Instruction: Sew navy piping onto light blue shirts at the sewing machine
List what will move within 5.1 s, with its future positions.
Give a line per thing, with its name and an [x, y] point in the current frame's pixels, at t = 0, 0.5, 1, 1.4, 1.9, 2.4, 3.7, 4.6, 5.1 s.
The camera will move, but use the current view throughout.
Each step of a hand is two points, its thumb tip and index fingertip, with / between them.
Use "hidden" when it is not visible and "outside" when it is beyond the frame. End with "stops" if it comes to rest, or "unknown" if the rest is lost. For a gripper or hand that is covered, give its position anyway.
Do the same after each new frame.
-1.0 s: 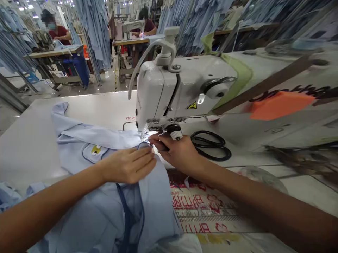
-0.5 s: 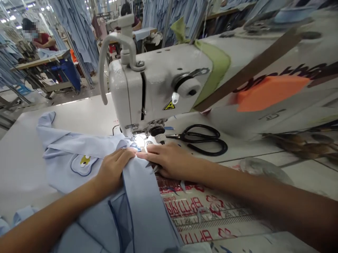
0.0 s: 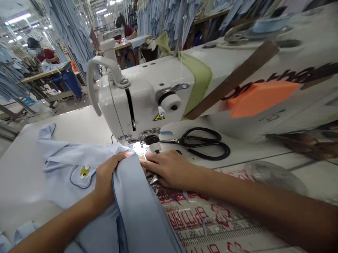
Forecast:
light blue shirt with navy piping: [108, 195] [109, 196] [110, 197] [110, 198] [110, 197] [111, 196] [113, 200] [114, 195] [112, 194]
small metal thread snips: [154, 180] [158, 182] [159, 181] [160, 178] [152, 155] [147, 156] stops
left hand: [126, 164]/[129, 157] [135, 173]/[143, 165] [138, 174]/[144, 164] [138, 172]/[143, 163] [136, 173]/[142, 166] [114, 166]/[129, 159] [129, 159]/[129, 152] [139, 169]/[144, 166] [132, 164]/[139, 163]
right hand: [156, 170]/[137, 161] [155, 170]/[145, 169] [157, 172]/[147, 172] [159, 168]/[147, 165] [152, 155]/[150, 159] [150, 159]/[146, 160] [148, 157]/[145, 158] [149, 157]/[147, 160] [148, 157]/[144, 158]

